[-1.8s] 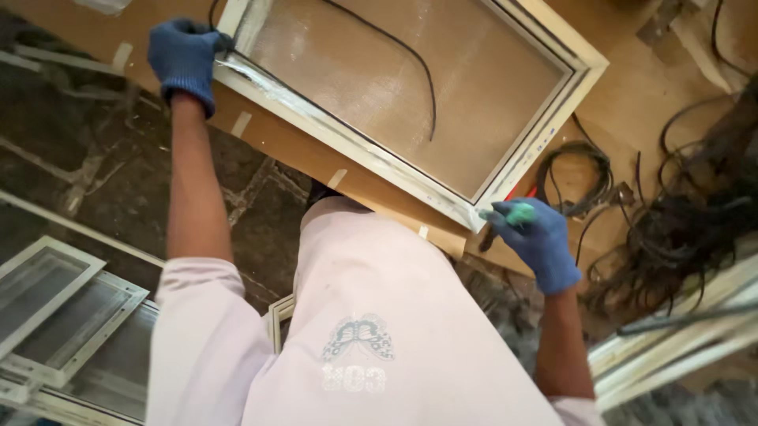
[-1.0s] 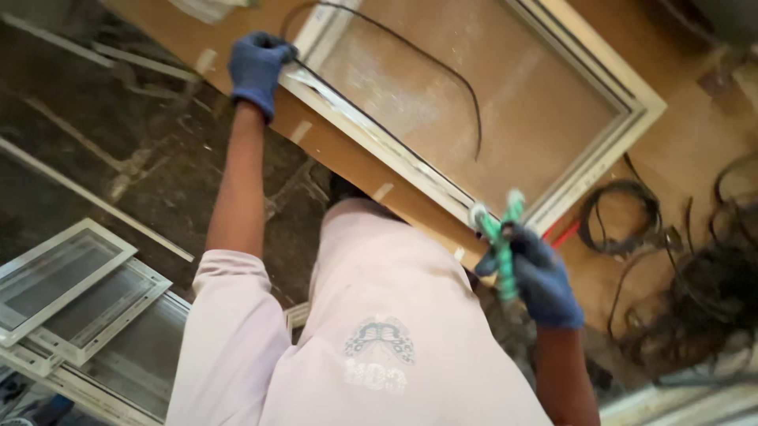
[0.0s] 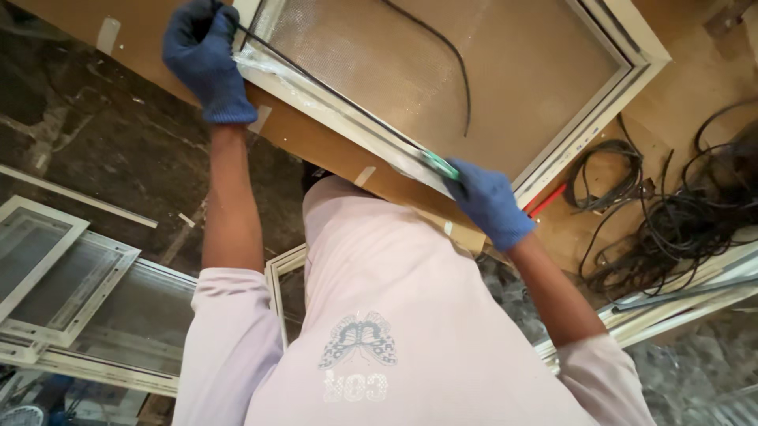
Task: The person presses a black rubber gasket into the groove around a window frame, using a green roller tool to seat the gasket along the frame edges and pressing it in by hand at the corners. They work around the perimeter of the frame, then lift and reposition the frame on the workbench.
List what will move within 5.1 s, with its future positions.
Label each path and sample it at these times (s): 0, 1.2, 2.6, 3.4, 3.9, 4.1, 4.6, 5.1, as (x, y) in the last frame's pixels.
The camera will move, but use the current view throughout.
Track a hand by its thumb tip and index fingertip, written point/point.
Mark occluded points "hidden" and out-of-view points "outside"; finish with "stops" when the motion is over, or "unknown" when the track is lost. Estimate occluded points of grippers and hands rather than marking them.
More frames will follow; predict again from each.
green two-wheeled roller tool: (442, 166) (402, 134) (405, 144) (386, 125) (377, 115) (382, 124) (335, 89) (309, 75)
black rubber gasket strip: (403, 12) outside outside outside outside outside outside outside
left hand: (223, 8)/(216, 5) (250, 12)/(244, 9) (248, 15)/(250, 18) (249, 8)/(246, 12) (250, 9)/(248, 13) (250, 13)/(249, 15) (254, 18)/(252, 22) (257, 15)/(252, 19)
right hand: (442, 178)/(445, 160) (401, 146)/(410, 139) (402, 157)/(404, 136) (381, 135)/(382, 114) (374, 131)/(377, 113) (376, 137)/(378, 115) (332, 107)/(341, 94) (308, 93)/(314, 75)

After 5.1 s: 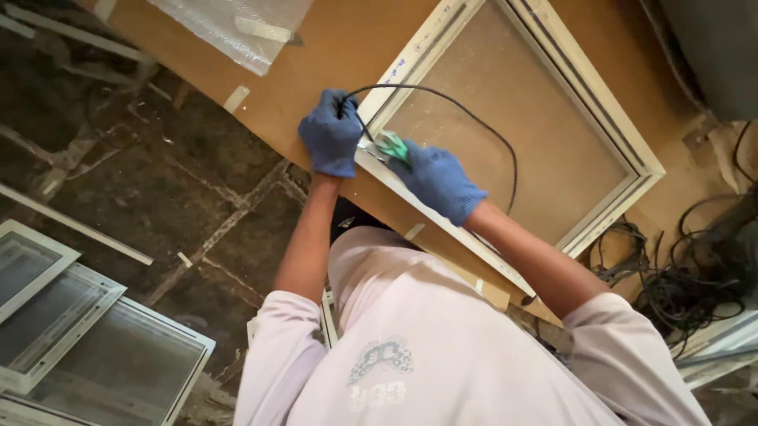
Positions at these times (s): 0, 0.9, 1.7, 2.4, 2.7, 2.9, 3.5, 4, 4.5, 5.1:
green two-wheeled roller tool: (393, 148) (538, 279) (571, 265) (591, 241) (490, 217) (474, 227) (443, 248) (355, 220) (452, 204) (420, 201)
black rubber gasket strip: (415, 88) (405, 82) (389, 88) (300, 45) (345, 84) (443, 36) outside outside (305, 5) (307, 6)
left hand: (349, 96)/(344, 99) (320, 83)/(320, 93) (297, 95)/(294, 101) (218, 109)/(213, 121) (324, 124)/(317, 109) (429, 51)/(423, 45) (352, 26)/outside (365, 143)/(366, 125) (344, 183)/(324, 176) (358, 151)/(340, 143)
right hand: (393, 163)/(395, 148) (534, 287)/(540, 279) (572, 250)/(562, 243) (584, 234)/(626, 230) (487, 216)/(546, 211) (470, 227)/(531, 224) (433, 262)/(455, 217) (348, 227)/(360, 207) (433, 188)/(434, 194) (398, 183)/(402, 173)

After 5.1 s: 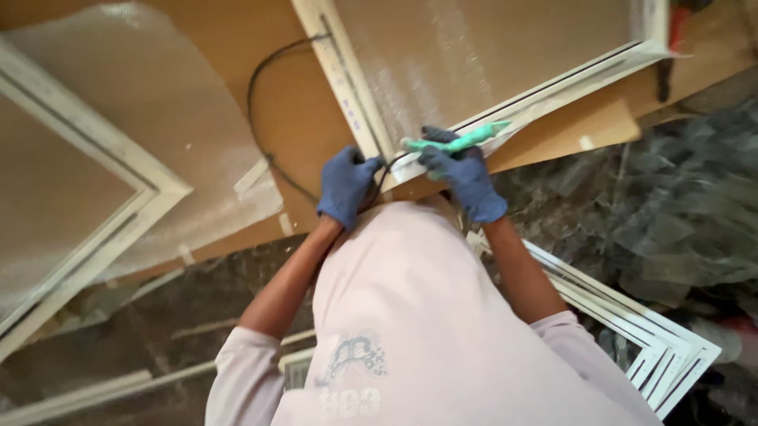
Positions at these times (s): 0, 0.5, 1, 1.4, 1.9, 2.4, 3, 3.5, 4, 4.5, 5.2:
green two-wheeled roller tool: (459, 141) (440, 143) (436, 146) (433, 141) (414, 113) (419, 124) (434, 139) (427, 147) (428, 186) (429, 194) (424, 175)
black rubber gasket strip: (251, 118) (255, 128) (259, 132) (256, 129) (256, 131) (258, 129) (255, 123) (266, 144) (272, 151) (256, 127) (335, 67)
left hand: (380, 157)/(365, 164) (383, 161)/(367, 171) (382, 165)/(372, 174) (382, 168)/(371, 176) (381, 168)/(371, 170) (380, 166)/(371, 170) (376, 167)/(362, 173) (366, 183)/(385, 213) (352, 191)/(366, 195) (339, 142)/(347, 144) (389, 103)/(382, 101)
right hand: (428, 150)/(424, 135) (406, 154)/(411, 149) (402, 155)/(410, 152) (398, 156)/(409, 156) (390, 142)/(398, 149) (390, 139)/(393, 142) (404, 158)/(413, 147) (416, 154)/(410, 140) (415, 175)/(408, 161) (412, 178)/(402, 169) (396, 173)/(399, 172)

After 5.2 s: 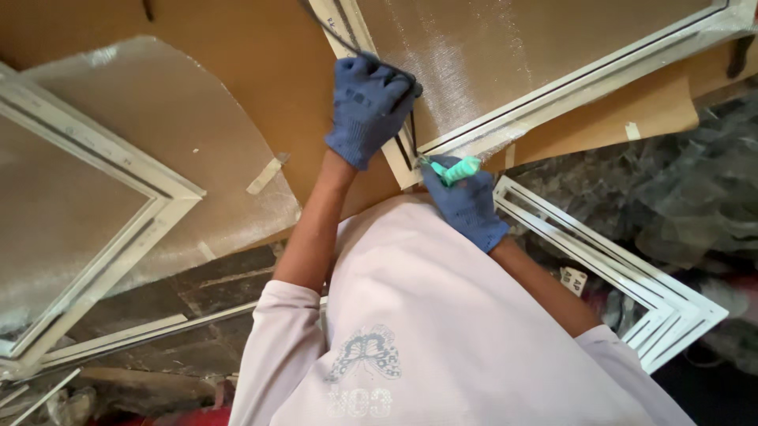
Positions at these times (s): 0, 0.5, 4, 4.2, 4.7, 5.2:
green two-wheeled roller tool: (452, 172) (444, 156) (438, 121) (450, 65) (435, 56) outside
black rubber gasket strip: (355, 51) (346, 56) (350, 30) (301, 50) (314, 18) (313, 14)
left hand: (417, 92)/(408, 90) (417, 88)/(411, 86) outside (281, 28)/(276, 28) outside outside
right hand: (423, 170)/(426, 168) (419, 156)/(425, 163) (395, 130)/(404, 119) (394, 78)/(403, 79) (389, 79)/(400, 87) (360, 11)/(378, 27)

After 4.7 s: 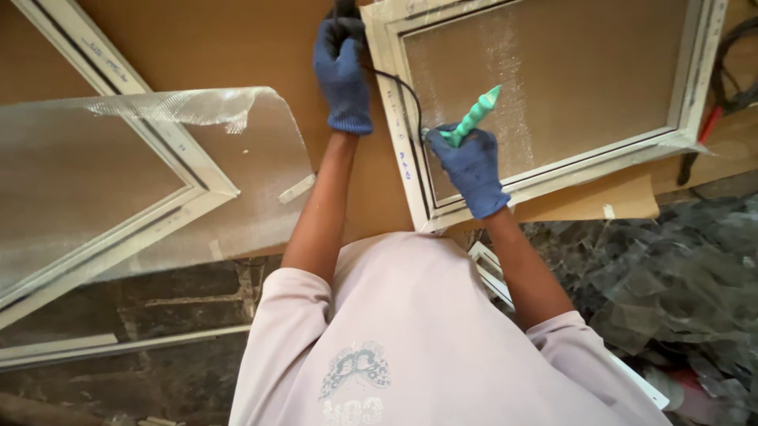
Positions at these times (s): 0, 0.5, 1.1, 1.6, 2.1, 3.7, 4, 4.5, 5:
green two-wheeled roller tool: (468, 122) (451, 54) outside (468, 160) (441, 153) (420, 196) (367, 176) (373, 162) (373, 162)
black rubber gasket strip: (373, 71) (377, 65) outside (443, 28) outside hidden hidden hidden outside
small blade with taped handle: (297, 188) (297, 188) (297, 188) (297, 188) (297, 188) (297, 188) (297, 188) (291, 175) (330, 137)
left hand: (351, 34)/(357, 23) (351, 24)/(362, 14) (349, 9)/(360, 0) outside outside (417, 139)/(418, 124) (347, 246)/(340, 235) (298, 170)/(288, 166) (271, 155)/(269, 168)
right hand: (427, 131)/(432, 141) (416, 75)/(425, 90) (399, 21)/(417, 45) (434, 157)/(440, 152) (421, 146)/(427, 155) (411, 224)/(418, 200) (377, 218)/(360, 187) (523, 211)/(495, 199) (486, 156)/(459, 149)

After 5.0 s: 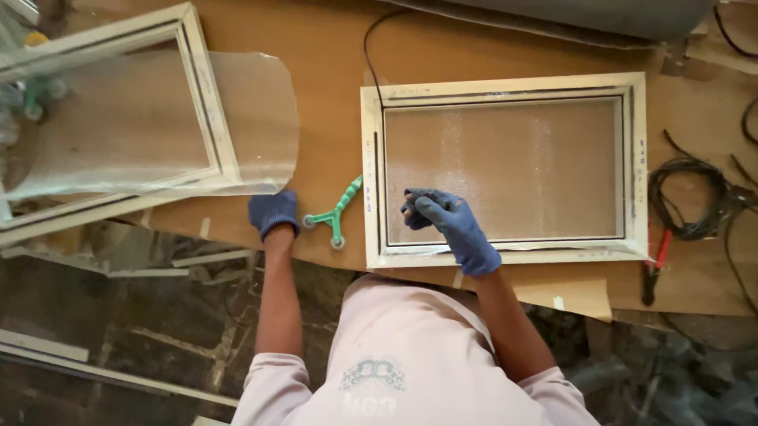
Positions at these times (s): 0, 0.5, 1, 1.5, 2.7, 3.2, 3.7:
black rubber gasket strip: (370, 35) (370, 35) (361, 31) (365, 33) (354, 18) (360, 44) (355, 33)
small blade with taped handle: (315, 162) (353, 130) (398, 93) (381, 94) hidden hidden (408, 108)
left hand: (281, 188)/(277, 199) (342, 213)/(339, 208) (384, 88)/(370, 67) (389, 88)/(387, 57) (376, 74)/(342, 42) (391, 83)/(352, 42) (374, 62)/(365, 65)
right hand: (423, 200)/(408, 195) (413, 205)/(401, 190) (402, 101)/(399, 90) (389, 102)/(389, 98) (458, 131)/(457, 132) (469, 222)/(459, 227) (404, 100)/(400, 97)

